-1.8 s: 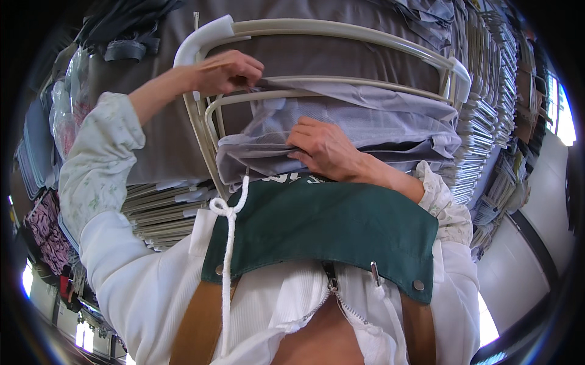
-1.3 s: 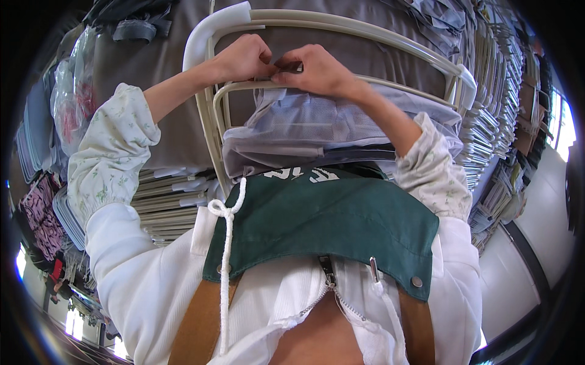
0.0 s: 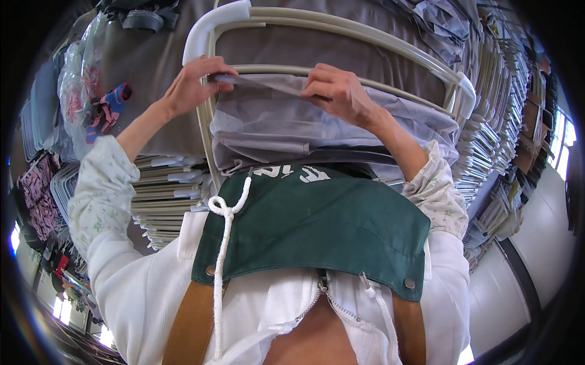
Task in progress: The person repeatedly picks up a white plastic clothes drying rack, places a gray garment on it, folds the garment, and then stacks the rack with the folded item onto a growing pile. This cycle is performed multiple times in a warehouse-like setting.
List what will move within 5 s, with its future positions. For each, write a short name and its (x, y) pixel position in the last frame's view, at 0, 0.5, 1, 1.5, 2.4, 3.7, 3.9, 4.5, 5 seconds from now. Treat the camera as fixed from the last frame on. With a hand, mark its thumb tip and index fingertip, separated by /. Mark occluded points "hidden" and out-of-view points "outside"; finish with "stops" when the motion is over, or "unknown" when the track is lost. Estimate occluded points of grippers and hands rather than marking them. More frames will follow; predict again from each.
cream folding tube rack with white corners: (324, 91) (324, 91) (324, 91) (324, 91) (324, 91) (326, 97) (330, 94) (373, 204) (328, 333)
gray fabric cover: (324, 128) (306, 123) (281, 135) (268, 138) (273, 138) (344, 126) (346, 123) (340, 194) (336, 332)
left hand: (224, 82)/(230, 75) (220, 126)/(217, 105) (213, 115)/(208, 101) (218, 115)/(212, 109) (236, 137)/(239, 125) (257, 100)/(233, 94) (266, 94)/(243, 88) (385, 314)/(391, 246) (319, 343)/(305, 333)
right hand: (310, 97)/(307, 90) (284, 102)/(288, 90) (239, 96)/(212, 106) (277, 121)/(254, 120) (243, 86)/(238, 83) (411, 60)/(406, 42) (420, 64)/(414, 56) (470, 240)/(469, 223) (359, 313)/(334, 325)

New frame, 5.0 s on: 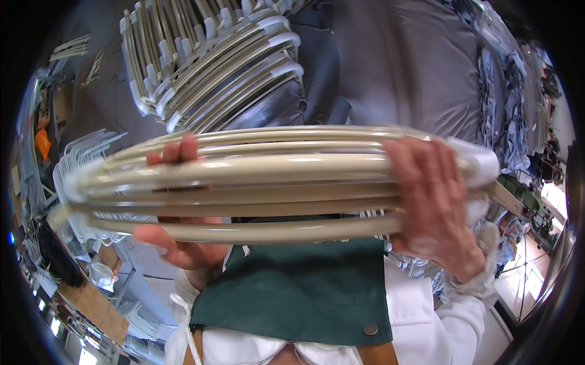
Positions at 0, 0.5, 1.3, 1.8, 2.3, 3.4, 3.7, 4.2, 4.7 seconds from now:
cream folding tube rack with white corners: (279, 187) (241, 137) (251, 116) (304, 112) (304, 112) (304, 112) hidden hidden hidden
gray fabric cover: (283, 222) (256, 162) (263, 133) (301, 124) (301, 124) hidden hidden hidden hidden
cream folding tube rack with white corners: hidden hidden (350, 206) (339, 221) (340, 316) (438, 107) (430, 107) stops
left hand: (134, 239)/(156, 157) (201, 172)/(211, 160) (205, 129)/(221, 129) (310, 149)/(306, 153) (335, 270)/(327, 264) (436, 112)/(434, 107) (456, 117)/(450, 117) (492, 95)/(496, 99) (497, 85)/(500, 85)
right hand: (388, 210)/(387, 143) (275, 137)/(252, 120) (319, 200)/(317, 198) (347, 231)/(342, 227) (328, 341)/(322, 339) (478, 132)/(473, 133) (487, 124)/(488, 124) (504, 150)/(505, 149) (510, 144)/(515, 141)

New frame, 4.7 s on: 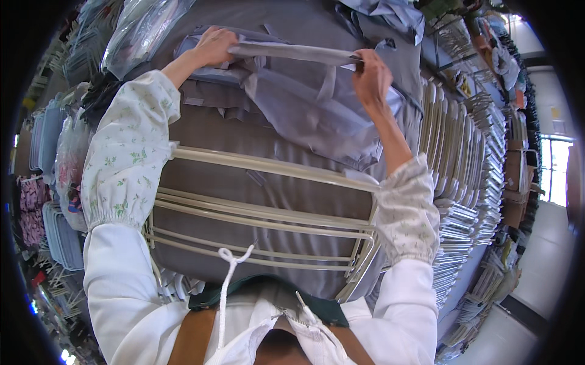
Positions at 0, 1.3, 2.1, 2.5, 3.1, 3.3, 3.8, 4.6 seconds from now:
gray fabric cover: (297, 87) (241, 287) (246, 288) (240, 275) (227, 268) (217, 265) (214, 274) (227, 270)
left hand: (235, 51)/(236, 42) (173, 254)/(176, 246) (186, 259)/(193, 256) (181, 243)/(177, 240) (161, 248)/(160, 240) (144, 237)/(144, 227) (233, 275)/(237, 268) (234, 257)/(237, 253)
right hand: (358, 68)/(355, 54) (304, 299)/(306, 290) (324, 332)/(321, 334) (336, 259)/(338, 257) (242, 248)/(246, 241) (238, 245)/(248, 245) (238, 262)/(246, 255) (245, 269)/(255, 255)

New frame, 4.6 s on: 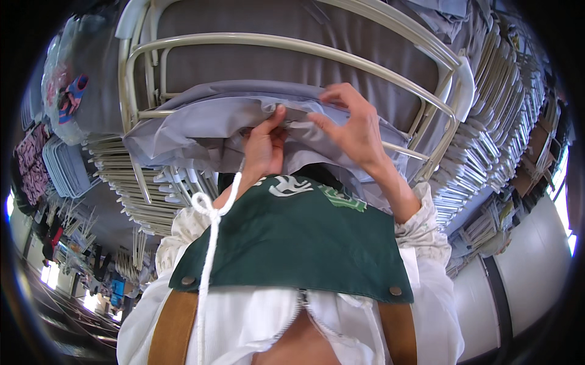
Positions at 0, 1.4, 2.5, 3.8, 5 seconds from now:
gray fabric cover: (265, 128) (214, 131) (211, 121) (322, 141) (321, 140)
left hand: (279, 109)/(280, 105) (175, 122)/(178, 113) (179, 132)/(179, 117) (192, 93)/(190, 92) (401, 157)/(401, 156)
right hand: (300, 120)/(315, 102) (168, 99)/(183, 93) (168, 116)/(180, 113) (397, 142)/(408, 144) (409, 168)/(411, 155)

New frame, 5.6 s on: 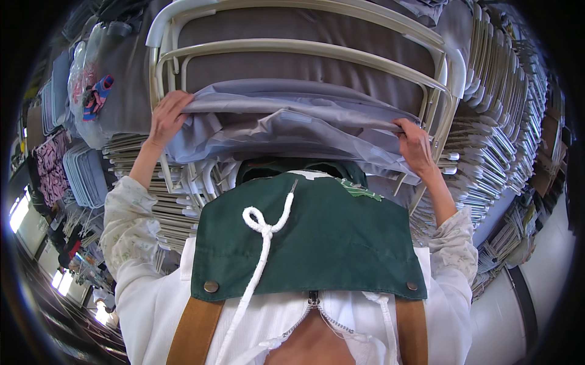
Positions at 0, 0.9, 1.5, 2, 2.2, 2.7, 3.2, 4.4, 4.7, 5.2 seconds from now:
gray fabric cover: (292, 126) (292, 123) (303, 119) (300, 114) (302, 120) (302, 101) (297, 91) (323, 106) (330, 111) (357, 113)
left hand: (182, 112)/(193, 96) (187, 101)/(184, 95) (277, 133)/(284, 106) (245, 56)/(236, 56) (258, 50)/(250, 46) (247, 57)/(246, 53) (286, 35)/(271, 30) (289, 69)/(287, 65) (287, 68)/(288, 62) (384, 67)/(380, 70)
right hand: (401, 134)/(396, 123) (394, 111)/(401, 110) (343, 159)/(340, 145) (368, 158)/(361, 154) (377, 141)/(372, 139) (302, 41)/(296, 32) (304, 29)/(315, 35) (395, 58)/(386, 55) (418, 76)/(418, 71) (437, 105)/(437, 101)

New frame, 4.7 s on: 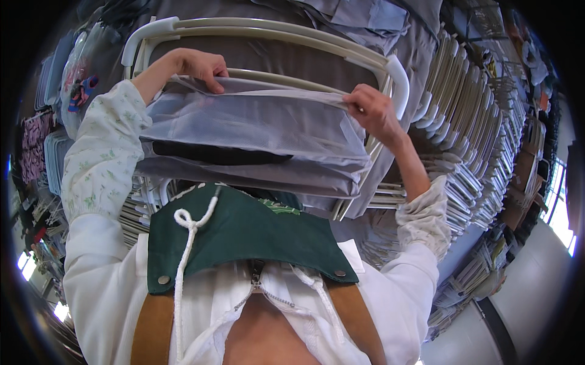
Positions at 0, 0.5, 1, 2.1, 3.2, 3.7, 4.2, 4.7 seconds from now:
gray fabric cover: (256, 137) (282, 140) (282, 133) (289, 138) (305, 131) (305, 133) (292, 139) (277, 141)
left hand: (224, 95)/(230, 90) (317, 97)/(314, 100) (317, 102)/(321, 105) (338, 125)/(335, 115) (338, 166)/(354, 161) (352, 168)/(374, 159) (350, 121)/(340, 116) (305, 117)/(324, 98)
right hand: (350, 105)/(348, 99) (370, 135)/(370, 130) (356, 123)/(360, 117) (367, 114)/(367, 112) (383, 140)/(385, 135) (364, 162)/(366, 156) (357, 136)/(356, 127) (356, 144)/(374, 129)

